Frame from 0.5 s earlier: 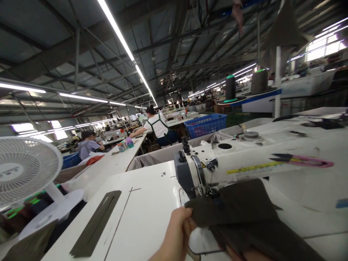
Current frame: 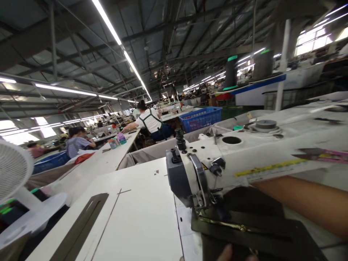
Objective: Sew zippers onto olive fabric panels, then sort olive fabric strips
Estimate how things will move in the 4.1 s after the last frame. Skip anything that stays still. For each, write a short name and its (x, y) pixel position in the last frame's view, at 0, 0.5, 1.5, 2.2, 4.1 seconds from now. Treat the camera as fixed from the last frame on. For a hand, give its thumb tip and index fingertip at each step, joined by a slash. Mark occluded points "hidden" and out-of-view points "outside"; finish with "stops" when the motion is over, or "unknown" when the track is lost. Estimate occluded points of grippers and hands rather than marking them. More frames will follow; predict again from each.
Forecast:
olive fabric panel with gold zipper: (253, 242) (250, 252) outside (250, 252) (246, 259)

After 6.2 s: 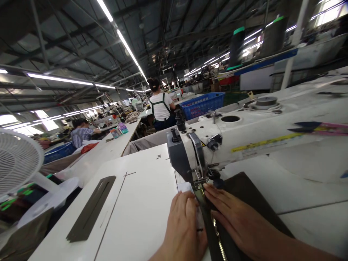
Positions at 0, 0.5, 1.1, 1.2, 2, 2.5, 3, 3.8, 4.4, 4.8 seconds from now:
olive fabric panel with gold zipper: (239, 210) (239, 211) (237, 205) (236, 203) (235, 204) (232, 196) (227, 193) (236, 198) (235, 197) (233, 186)
left hand: (200, 223)/(204, 205) (205, 221)/(212, 212) (206, 221)/(213, 212) (204, 220)/(213, 211) (209, 218)/(210, 217) (205, 206)/(206, 207) (199, 208)/(204, 202) (207, 224)/(213, 215) (209, 222)/(213, 219) (201, 205)/(207, 204)
right hand: (216, 210)/(204, 195) (220, 211)/(203, 195) (219, 208)/(203, 194) (219, 207)/(202, 194) (221, 217)/(205, 203) (213, 200)/(199, 192) (206, 190)/(199, 192) (224, 241)/(210, 213) (227, 224)/(208, 220) (217, 201)/(200, 203)

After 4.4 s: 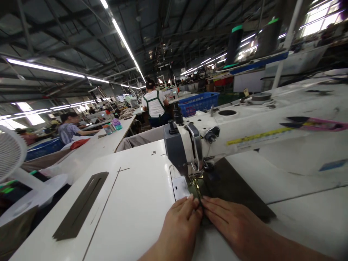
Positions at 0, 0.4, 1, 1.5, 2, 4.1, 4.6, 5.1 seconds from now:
olive fabric panel with gold zipper: (228, 190) (226, 180) (221, 181) (224, 176) (224, 175) (238, 188) (234, 197) (230, 205)
left hand: (203, 214)/(207, 212) (196, 198)/(201, 198) (195, 204)/(199, 200) (196, 193)/(195, 192) (196, 192)/(193, 194) (180, 184)/(196, 193) unknown
right hand: (221, 216)/(201, 213) (211, 194)/(195, 197) (219, 200)/(199, 196) (208, 184)/(195, 188) (206, 182)/(196, 186) unknown

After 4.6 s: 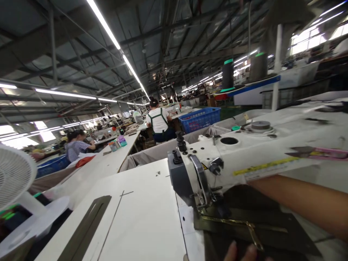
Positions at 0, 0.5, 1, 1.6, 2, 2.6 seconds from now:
olive fabric panel with gold zipper: (252, 236) (249, 247) (253, 254) (250, 237) (247, 232) (249, 224)

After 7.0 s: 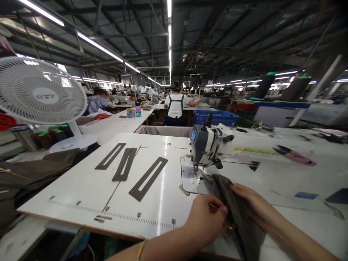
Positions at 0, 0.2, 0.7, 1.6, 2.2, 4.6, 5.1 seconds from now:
olive fabric panel with gold zipper: (237, 214) (245, 213) (223, 207) (226, 215) (226, 211) (226, 199) (222, 197)
slotted olive fabric strip: (150, 178) (150, 178) (150, 178) (156, 181) (165, 205) (204, 186) (202, 190)
left hand: (224, 209)/(225, 212) (214, 204)/(216, 207) (209, 236)/(202, 185) (157, 206)/(155, 186) (157, 238)/(164, 206) (191, 190)/(195, 185) (198, 189)/(198, 188)
right hand: (227, 187)/(229, 195) (238, 180)/(243, 183) (227, 186)/(226, 178) (206, 199)/(198, 184) (207, 199)/(199, 182) (201, 194)/(198, 178) (206, 203)/(196, 185)

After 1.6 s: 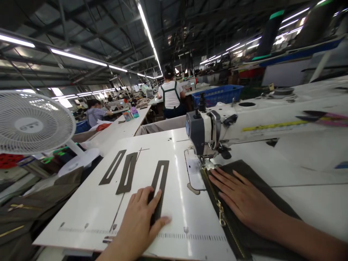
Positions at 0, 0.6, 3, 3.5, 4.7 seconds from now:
olive fabric panel with gold zipper: (247, 210) (247, 206) (243, 190) (239, 189) (236, 181)
slotted olive fabric strip: (158, 188) (173, 213) (214, 183) (212, 188) (212, 179)
left hand: (165, 214)/(161, 191) (173, 249)/(173, 213) (201, 187)/(204, 180) (208, 186)/(208, 184) (209, 175)/(210, 174)
right hand: (220, 194)/(208, 178) (221, 194)/(208, 177) (213, 191)/(207, 173) (221, 199)/(206, 181) (224, 186)/(209, 173)

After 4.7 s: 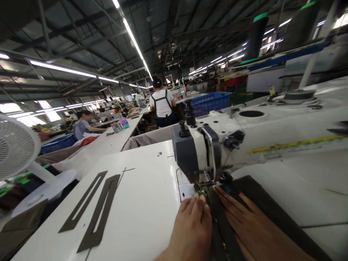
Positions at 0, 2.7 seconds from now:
olive fabric panel with gold zipper: (250, 221) (244, 199)
slotted olive fabric strip: (216, 225) (208, 198)
left hand: (211, 213)/(213, 208) (201, 215)/(207, 199)

